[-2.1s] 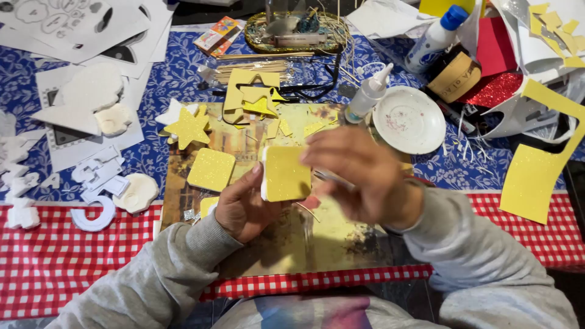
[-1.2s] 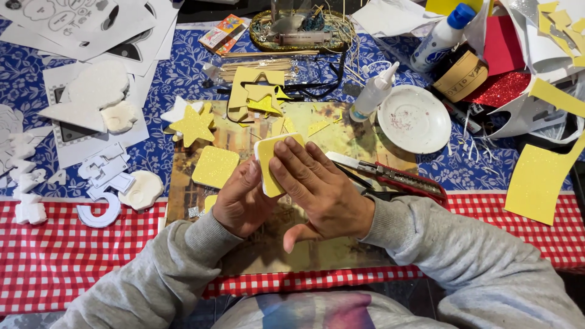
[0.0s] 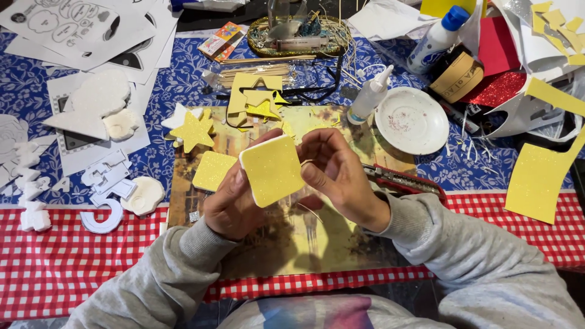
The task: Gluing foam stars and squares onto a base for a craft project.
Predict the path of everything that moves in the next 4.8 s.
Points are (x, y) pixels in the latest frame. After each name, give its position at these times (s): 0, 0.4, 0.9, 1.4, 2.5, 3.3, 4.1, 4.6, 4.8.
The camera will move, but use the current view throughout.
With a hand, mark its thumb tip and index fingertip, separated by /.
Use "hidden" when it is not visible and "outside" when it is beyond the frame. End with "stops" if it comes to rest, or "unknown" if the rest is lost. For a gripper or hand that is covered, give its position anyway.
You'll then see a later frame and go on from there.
white foam square block with yellow facing: (271, 170) (276, 176) (277, 179) (286, 162) (278, 168) (283, 162) (276, 170) stops
clear glue bottle with blue label: (368, 97) (368, 97) (368, 97) (368, 97) (368, 97) (368, 97) (368, 97) (367, 76) (374, 84)
left hand: (242, 174)/(276, 134) (247, 180)/(283, 137) (248, 183)/(284, 138) (301, 196)/(269, 139) (292, 193)/(259, 139) (288, 188)/(282, 157) (252, 173)/(292, 147) (240, 162)/(294, 155) (247, 166)/(298, 157)
right hand: (305, 170)/(302, 143) (294, 184)/(296, 146) (295, 184)/(295, 150) (297, 168)/(306, 130) (296, 169)/(299, 135) (299, 165)/(304, 134) (367, 96)/(434, 37) (354, 100)/(354, 83) (384, 95)/(386, 78)

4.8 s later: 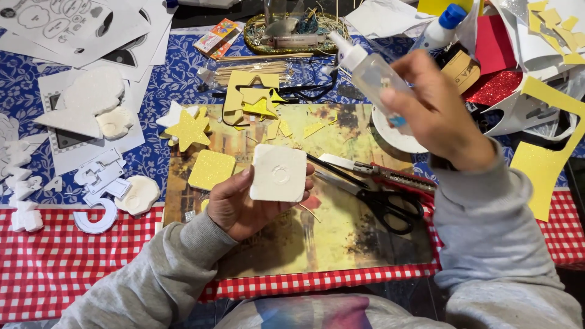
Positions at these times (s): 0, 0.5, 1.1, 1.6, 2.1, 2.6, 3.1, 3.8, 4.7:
white foam square block with yellow facing: (279, 174) (293, 185) (298, 186) (303, 198) (301, 193) stops
clear glue bottle with blue label: (379, 84) (409, 138) (376, 143) (390, 155) (381, 149) (385, 167) (402, 159) (382, 156) (380, 161)
left hand: (248, 167)/(299, 158) (263, 178)/(310, 171) (275, 176)/(309, 170) (284, 201)/(318, 181) (279, 194)/(314, 172) (281, 195)/(312, 173) (281, 196)/(313, 170) (279, 195)/(306, 178) (281, 193)/(313, 170)
right hand: (386, 96)/(389, 78) (434, 165)/(415, 91) (357, 185)/(352, 125) (377, 206)/(362, 136) (361, 195)/(356, 138) (363, 205)/(367, 163) (379, 198)/(379, 146) (366, 190)/(373, 142) (365, 204)/(367, 150)

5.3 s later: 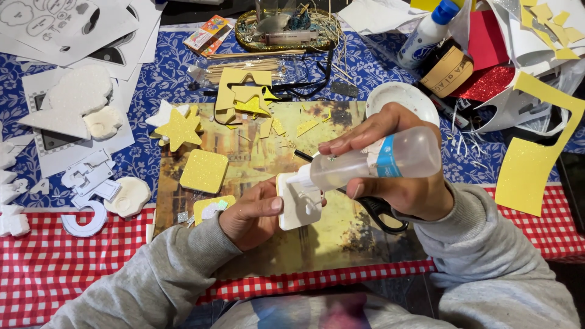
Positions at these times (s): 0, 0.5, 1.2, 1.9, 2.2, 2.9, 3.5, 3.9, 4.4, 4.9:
white foam square block with yellow facing: (299, 199) (291, 192) (284, 187) (283, 187) (282, 185) (291, 188) (292, 191) stops
clear glue bottle with blue label: (370, 161) (375, 142) (372, 148) (369, 155) (369, 158) (362, 158) (361, 165) (362, 165) (371, 144) (369, 154)
left hand: (280, 203)/(313, 178) (272, 196)/(305, 165) (263, 191)/(300, 159) (263, 190)/(300, 156) (263, 187)/(299, 154) (272, 193)/(300, 161) (273, 197)/(302, 161) (275, 197)/(303, 162) (274, 202)/(304, 160) (274, 203)/(303, 162)
right hand: (352, 191)/(361, 145) (349, 172)/(364, 130) (352, 175)/(359, 135) (352, 182)/(356, 143) (347, 192)/(351, 151) (341, 182)/(353, 140) (344, 193)/(352, 148) (345, 196)/(350, 151) (349, 169)/(365, 128) (347, 178)/(358, 137)

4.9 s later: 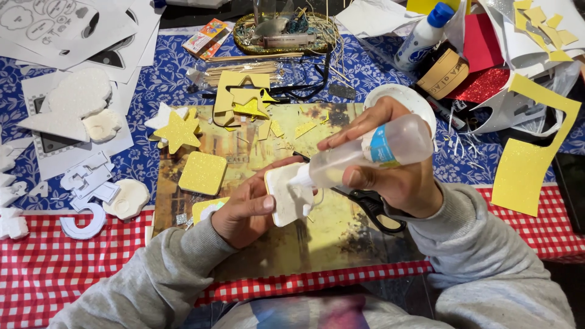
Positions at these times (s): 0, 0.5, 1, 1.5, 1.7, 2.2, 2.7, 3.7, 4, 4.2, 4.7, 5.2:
white foam square block with yellow facing: (289, 194) (284, 188) (281, 185) (284, 185) (286, 187) (285, 187) (282, 187) (286, 192) (279, 185) (269, 172) (231, 152) (181, 141)
clear glue bottle with blue label: (366, 154) (368, 163) (364, 164) (357, 175) (360, 169) (368, 145) (368, 143) (372, 124) (360, 142) (386, 140) (359, 115) (367, 107)
left hand: (272, 203)/(301, 162) (267, 195)/(296, 156) (263, 191)/(295, 152) (267, 192)/(295, 155) (270, 194)/(298, 157) (266, 193)/(297, 154) (265, 193)/(296, 152) (267, 199)/(297, 157) (260, 190)/(293, 150) (244, 174)/(281, 147) (198, 161)/(239, 116) (145, 157)/(187, 100)
right hand: (345, 178)/(355, 137) (344, 188)/(353, 145) (339, 194)/(346, 151) (337, 208)/(343, 162) (339, 197)/(347, 153) (346, 169)/(358, 130) (344, 169)/(351, 130) (352, 143)/(362, 109) (345, 165)/(343, 132) (398, 124)/(364, 122) (348, 116)/(337, 114) (350, 119)/(354, 114)

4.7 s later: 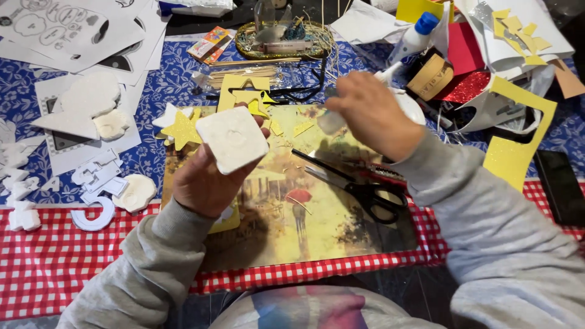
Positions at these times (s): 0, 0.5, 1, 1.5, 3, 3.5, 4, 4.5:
white foam square block with yellow facing: (232, 140) (186, 128) (171, 121) (165, 119) stops
clear glue bottle with blue label: (352, 105) (359, 100) (341, 114) stops
thin yellow foam square: (226, 218) (226, 218) (226, 218) (226, 218) (217, 215) (214, 215) (212, 208) (212, 179)
yellow glitter-topped foam square block: (206, 166) (206, 166) (206, 166) (207, 174) (215, 157) stops
small white and iridescent cutouts: (226, 213) (226, 213) (226, 213) (226, 213) (226, 213) (226, 213) (214, 202) (210, 191)
left hand: (202, 147)/(239, 108) (154, 141)/(191, 91) (134, 136)/(175, 89) (129, 135)/(172, 86) (125, 125)/(168, 84) stops
right hand: (341, 110)/(331, 108) (343, 114)/(348, 110) (284, 149)/(276, 138) (216, 185)/(219, 172) (229, 198)/(238, 191) (230, 201)/(237, 194) (235, 189)/(239, 185) (235, 172)/(236, 169)

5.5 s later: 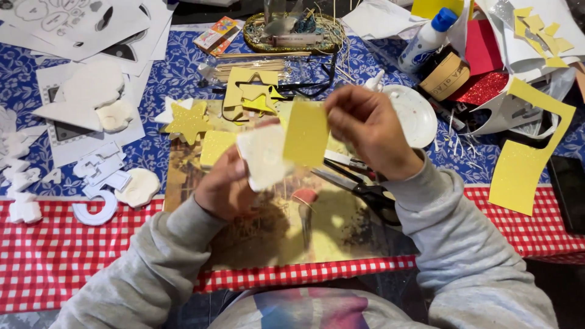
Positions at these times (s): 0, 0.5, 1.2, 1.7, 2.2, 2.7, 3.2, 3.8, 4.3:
white foam square block with yellow facing: (265, 156) (284, 172) (282, 174) (281, 178) (274, 182) (285, 192) (288, 195) (286, 178) (286, 175)
thin yellow foam square: (305, 133) (292, 173) (288, 174) (285, 179) (280, 185) (292, 193) (293, 196) (286, 188) (287, 184)
left hand: (245, 166)/(275, 123) (267, 179)/(294, 138) (263, 181)/(293, 142) (261, 186)/(296, 147) (260, 204)/(286, 137) (285, 231)/(284, 139) (274, 267)/(274, 130) (265, 187)/(259, 163) (267, 183)/(262, 161)
right hand: (338, 109)/(333, 107) (313, 147)/(307, 143) (285, 238)/(284, 169) (292, 253)/(275, 183) (307, 196)/(320, 127) (305, 181)/(273, 155) (306, 202)/(289, 137) (300, 196)/(299, 162) (301, 182)/(298, 164)

